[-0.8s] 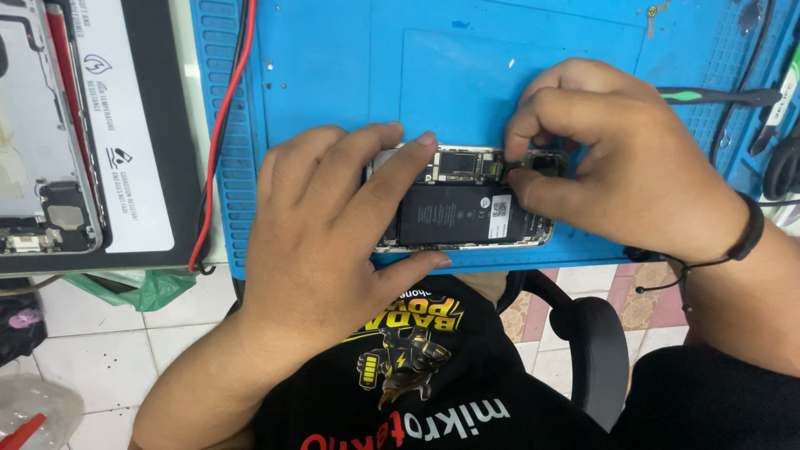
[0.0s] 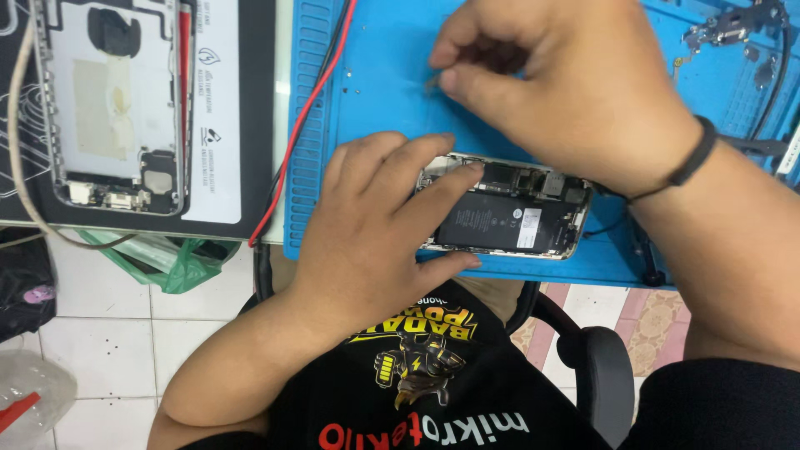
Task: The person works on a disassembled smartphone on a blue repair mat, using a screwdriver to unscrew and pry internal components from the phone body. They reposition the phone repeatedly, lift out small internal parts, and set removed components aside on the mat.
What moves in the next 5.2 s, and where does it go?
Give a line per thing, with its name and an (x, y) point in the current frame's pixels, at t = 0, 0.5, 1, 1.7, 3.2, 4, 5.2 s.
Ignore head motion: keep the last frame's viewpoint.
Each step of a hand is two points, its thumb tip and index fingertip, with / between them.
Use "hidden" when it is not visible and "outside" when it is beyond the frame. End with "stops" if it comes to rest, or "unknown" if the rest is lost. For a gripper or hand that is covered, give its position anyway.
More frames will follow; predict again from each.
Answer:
small silver metal bracket: (431, 85) (357, 86) (346, 78) stops
right hand: (452, 78)/(451, 59) (366, 75)/(357, 60) (564, 91)/(566, 71) (567, 214)/(562, 198) (569, 202)/(565, 186) (569, 205)/(561, 185) (560, 202)/(560, 191)

